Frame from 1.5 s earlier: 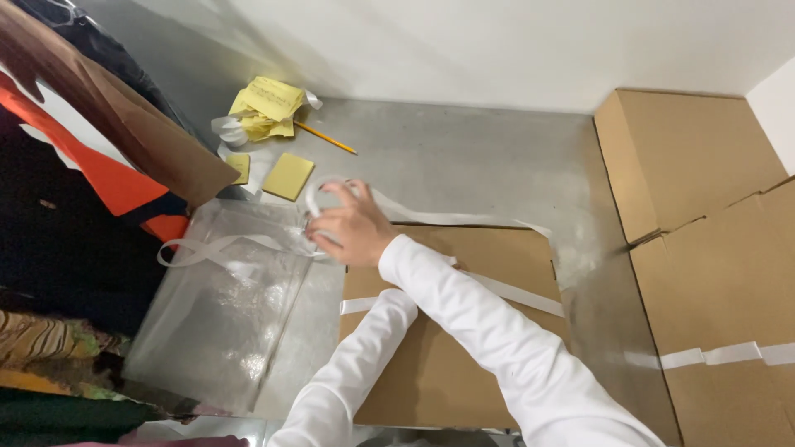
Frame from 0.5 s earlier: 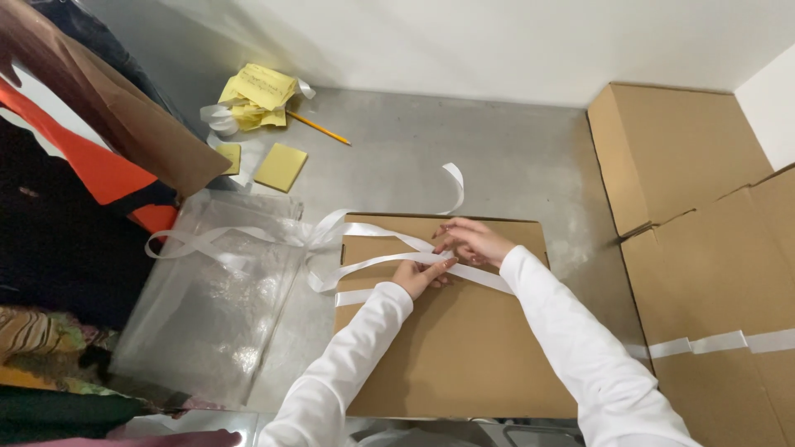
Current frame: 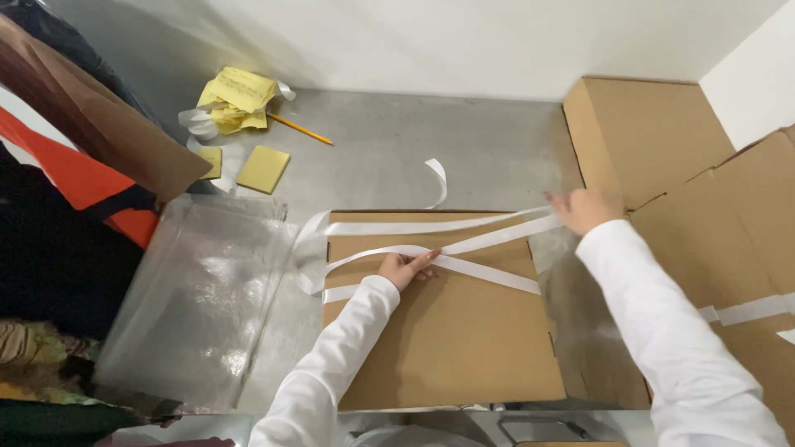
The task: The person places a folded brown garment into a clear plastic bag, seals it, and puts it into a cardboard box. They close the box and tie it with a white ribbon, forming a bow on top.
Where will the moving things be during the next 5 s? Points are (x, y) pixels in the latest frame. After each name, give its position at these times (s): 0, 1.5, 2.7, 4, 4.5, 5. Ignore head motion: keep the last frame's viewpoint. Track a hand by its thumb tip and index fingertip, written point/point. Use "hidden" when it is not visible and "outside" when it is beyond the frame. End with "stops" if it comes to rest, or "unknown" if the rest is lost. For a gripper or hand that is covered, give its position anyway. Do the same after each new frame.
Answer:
brown cardboard box: (437, 308) (437, 308) (438, 325) (480, 263) (481, 264) (477, 273)
long white ribbon: (437, 256) (449, 283) (457, 306) (488, 239) (490, 242) (487, 251)
left hand: (433, 255)/(435, 254) (425, 262)/(419, 268) (446, 243)/(431, 256) (409, 208)/(400, 226) (400, 201)/(392, 220) (409, 211)/(397, 221)
right hand: (555, 202)/(567, 217) (480, 296)/(485, 300) (487, 419)/(471, 441) (579, 268)/(584, 276) stops

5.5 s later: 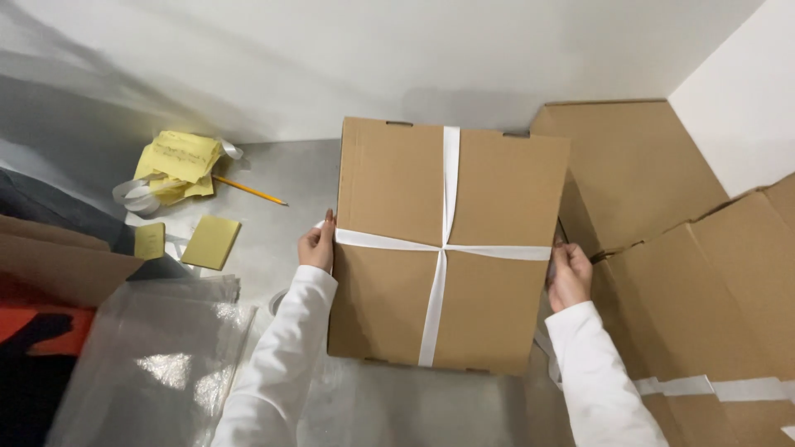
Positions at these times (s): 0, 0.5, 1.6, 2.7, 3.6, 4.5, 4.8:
brown cardboard box: (445, 246) (445, 171) (449, 368) (431, 403) stops
long white ribbon: (443, 248) (435, 214) (464, 356) (432, 386) (434, 376) (434, 349) (433, 343)
left hand: (332, 220)/(337, 232) (313, 182)/(320, 182) (287, 332)/(301, 324) (317, 373)/(315, 367) (444, 379)/(445, 360) (468, 347)/(461, 354) (461, 353)/(458, 360)
right hand: (555, 242)/(554, 251) (553, 192)/(553, 199) (568, 363)/(573, 342) (571, 388)/(582, 398) (471, 357)/(467, 350) (340, 367)/(327, 363) (444, 303)/(430, 322)

